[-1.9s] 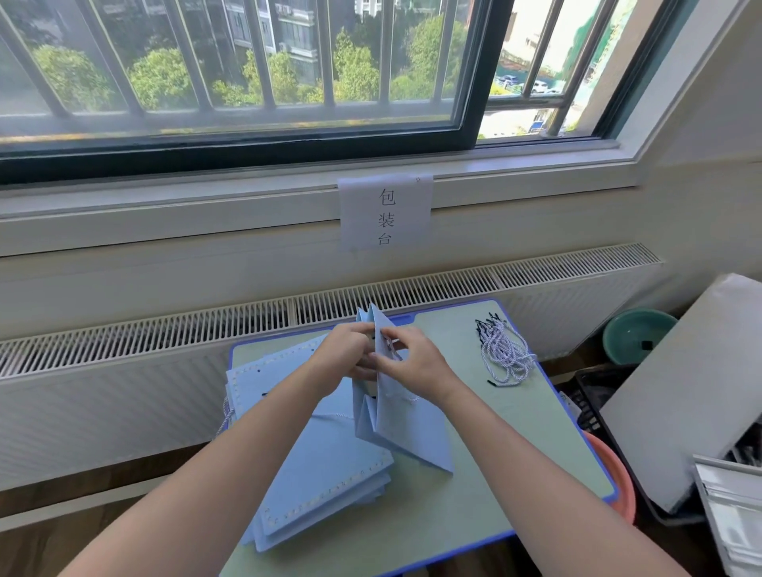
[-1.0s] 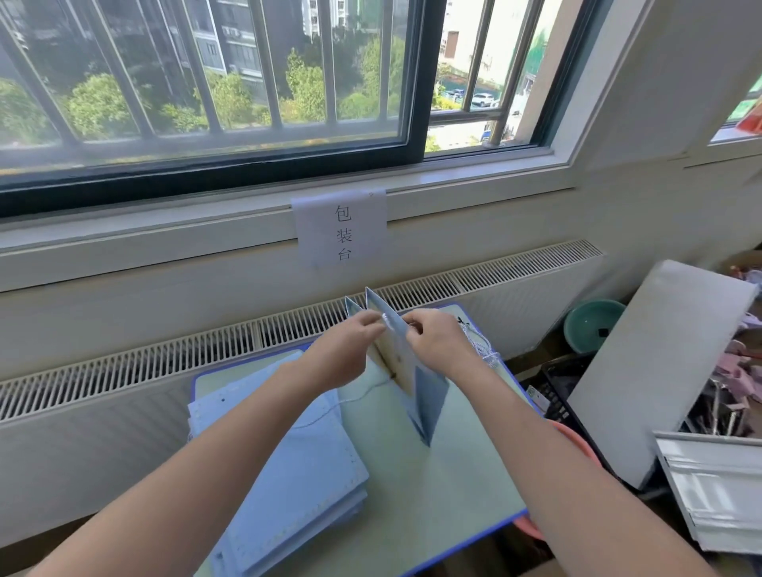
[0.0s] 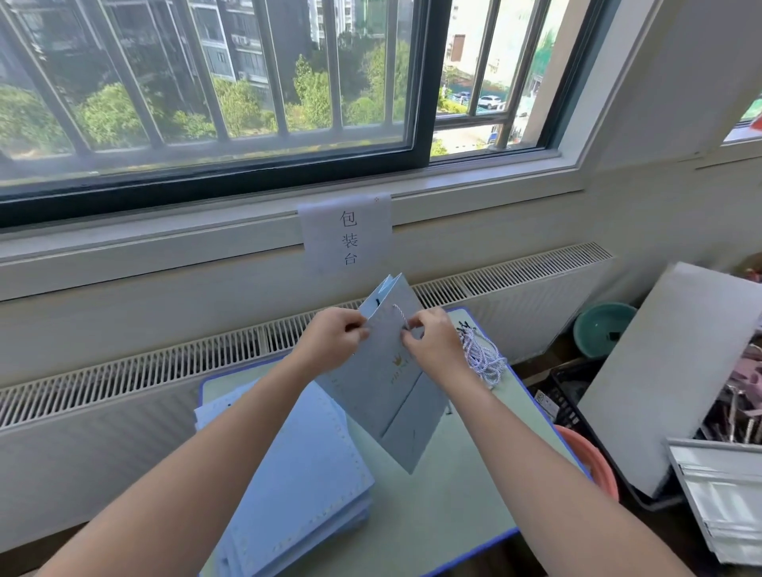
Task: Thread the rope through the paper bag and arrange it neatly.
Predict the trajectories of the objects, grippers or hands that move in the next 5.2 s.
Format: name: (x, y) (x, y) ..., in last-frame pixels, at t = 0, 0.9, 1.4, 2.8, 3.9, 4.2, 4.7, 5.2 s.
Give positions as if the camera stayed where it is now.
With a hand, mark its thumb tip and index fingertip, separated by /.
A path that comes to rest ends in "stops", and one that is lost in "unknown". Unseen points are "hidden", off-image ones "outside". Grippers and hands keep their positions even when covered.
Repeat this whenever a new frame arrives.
light blue paper bag: (387, 375) (361, 357) (360, 353) (356, 352) (369, 348) (357, 347) (352, 346) (380, 355)
white rope handle: (402, 319) (381, 317) (380, 320) (365, 319) (373, 319) (388, 323) (410, 360) (395, 358)
left hand: (363, 329)/(366, 340) (343, 328)/(349, 331) (343, 325)/(349, 329) (348, 328)/(353, 327) (355, 333)/(354, 316) (335, 335)/(347, 330) (322, 339)/(330, 312) (366, 325)/(368, 311)
right hand: (401, 330)/(406, 330) (373, 340)/(379, 350) (368, 344)/(373, 348) (344, 347)/(358, 348) (392, 340)/(388, 328) (403, 323)/(401, 326) (418, 356)/(412, 358) (386, 309)/(391, 321)

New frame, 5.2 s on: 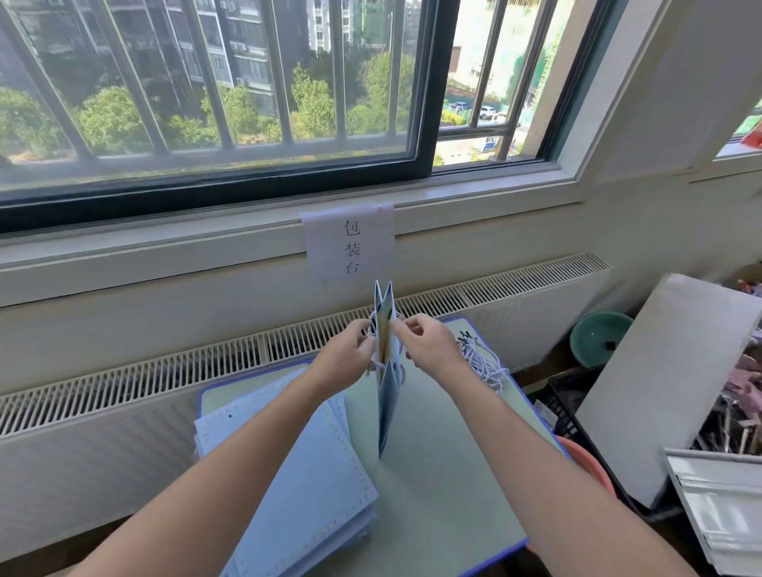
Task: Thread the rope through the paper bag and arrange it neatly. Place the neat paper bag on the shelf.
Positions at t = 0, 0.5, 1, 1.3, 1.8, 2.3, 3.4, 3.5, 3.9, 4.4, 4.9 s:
light blue paper bag: (386, 366) (393, 371) (394, 372) (404, 359) (428, 398) (427, 363) (411, 438) (411, 440) (402, 426) (403, 421) (416, 371)
white rope handle: (371, 331) (354, 377) hidden hidden hidden hidden (413, 417) (413, 419) (407, 405) (398, 404) (402, 371)
white rope handle: (401, 369) hidden hidden hidden (430, 386) hidden hidden hidden hidden hidden hidden
left hand: (373, 335)/(374, 322) (361, 401)/(357, 410) (394, 368)/(387, 375) (418, 370)/(414, 331) (375, 339)/(381, 342) (391, 308)/(388, 314) (399, 398)/(385, 380) (401, 400)/(385, 382) (403, 409)/(393, 401) (416, 421)/(396, 404) (397, 390)/(378, 355)
right hand: (393, 319)/(397, 332) (408, 329)/(404, 335) (412, 332)/(408, 339) (424, 324)/(426, 317) (450, 322)/(463, 319) (400, 356)/(400, 320) (412, 388)/(405, 375) (413, 394)/(406, 379) (433, 413)/(425, 398) (432, 411)/(435, 389) (450, 339)/(450, 349)

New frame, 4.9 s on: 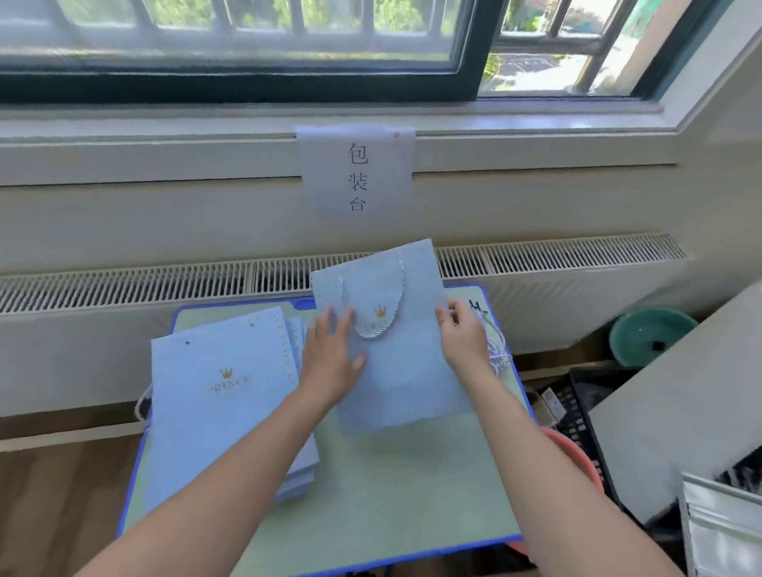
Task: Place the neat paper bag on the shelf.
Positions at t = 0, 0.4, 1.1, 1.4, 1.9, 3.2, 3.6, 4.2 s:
light blue paper bag: (391, 337) (226, 308) outside outside hidden hidden hidden hidden
white rope handle: (375, 333) (213, 293) outside outside hidden hidden hidden hidden
left hand: (365, 352)/(353, 309) (185, 314)/(118, 275) outside unknown
right hand: (439, 308)/(436, 319) (280, 257)/(279, 266) outside outside unknown

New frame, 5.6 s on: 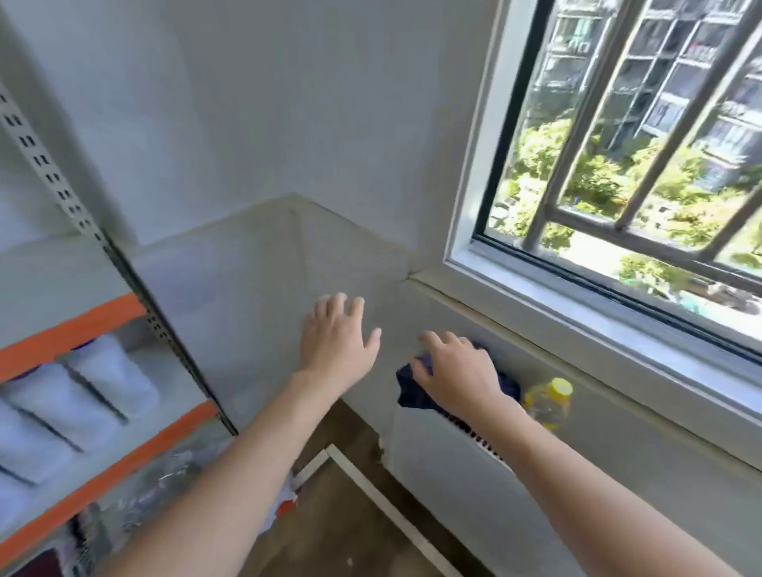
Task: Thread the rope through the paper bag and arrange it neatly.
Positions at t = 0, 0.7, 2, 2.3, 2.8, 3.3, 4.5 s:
left hand: (376, 325)/(358, 297) outside unknown
right hand: (415, 356)/(422, 338) outside unknown

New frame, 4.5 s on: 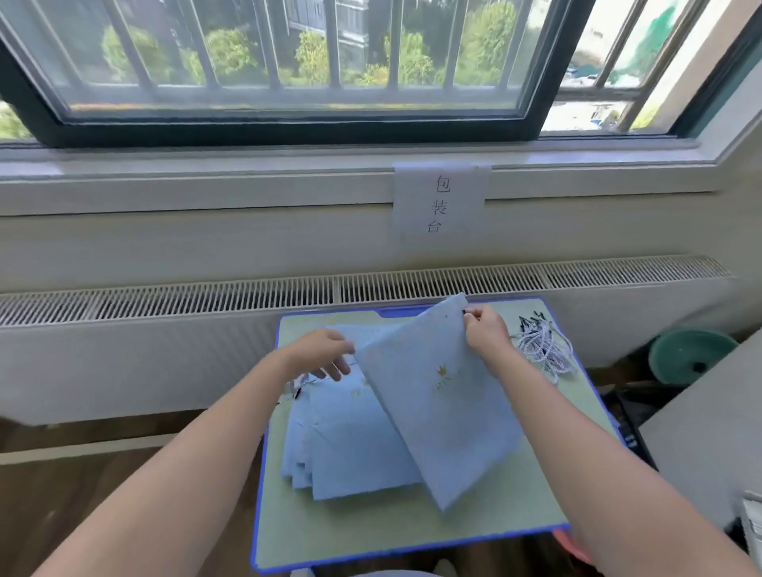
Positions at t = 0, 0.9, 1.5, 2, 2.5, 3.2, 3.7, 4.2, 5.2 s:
light blue paper bag: (443, 399) (444, 383) (474, 391) (473, 387) (471, 380) (480, 369) (480, 381) (471, 365) (468, 355)
white rope handle: (470, 313) (474, 301) (516, 322) (495, 323) (494, 329) (498, 334) (502, 360) (492, 338) (495, 346)
white rope handle: (300, 383) (334, 363) (413, 383) (410, 386) (416, 401) stops
left hand: (351, 343)/(353, 356) (375, 326)/(366, 337) (468, 325)/(458, 334) (461, 331)/(467, 342) (451, 328)/(481, 324) (439, 361)/(439, 367) (473, 337)/(469, 350) (455, 325)/(453, 336) (458, 338)/(465, 333)
right hand: (468, 312)/(464, 311) (471, 298)/(465, 301) (507, 318)/(502, 319) (488, 323)/(483, 324) (467, 331)/(470, 315) (511, 328)/(504, 322) (491, 348)/(482, 328) (497, 367)/(498, 379) (483, 357)/(482, 357)

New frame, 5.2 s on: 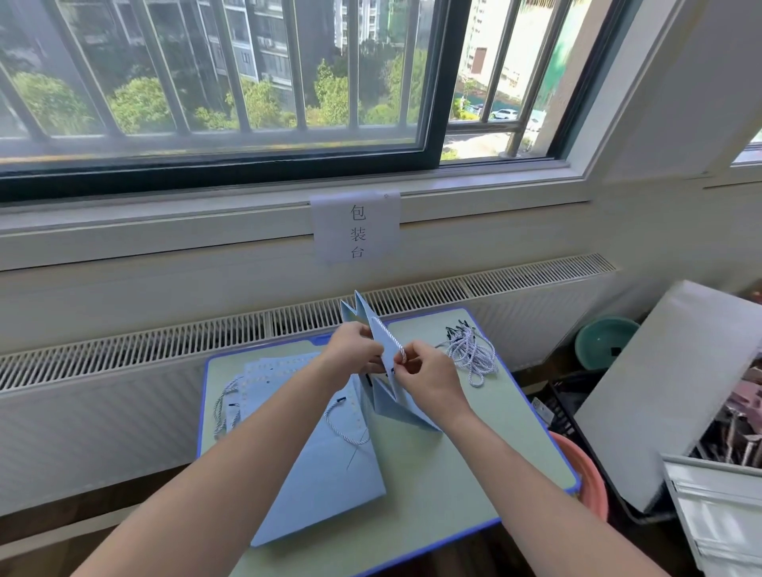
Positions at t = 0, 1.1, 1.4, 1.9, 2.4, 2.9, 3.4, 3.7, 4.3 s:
light blue paper bag: (387, 366) (395, 350) (407, 348) (406, 368) (403, 345) (400, 338) (395, 338) (386, 332) (383, 322)
white rope handle: (401, 353) (404, 348) (387, 395) hidden hidden hidden hidden hidden hidden
white rope handle: (343, 426) (348, 408) (358, 385) (406, 314) (411, 314) (413, 312) (408, 315) (405, 314) (405, 308)
left hand: (376, 352)/(381, 346) (372, 352)/(365, 353) (395, 325)/(400, 332) (386, 320)/(378, 335) (383, 298)/(388, 314) (372, 316)/(386, 316) (372, 317)/(386, 317) (373, 318)/(386, 313) (390, 315)/(390, 304)
right hand: (399, 367)/(397, 366) (428, 339)/(424, 335) (444, 315)/(435, 323) (438, 304)/(447, 302) (420, 345)/(423, 346) (440, 333)/(442, 330) (411, 344)/(404, 337) (396, 344)/(401, 335) (387, 323)/(399, 330)

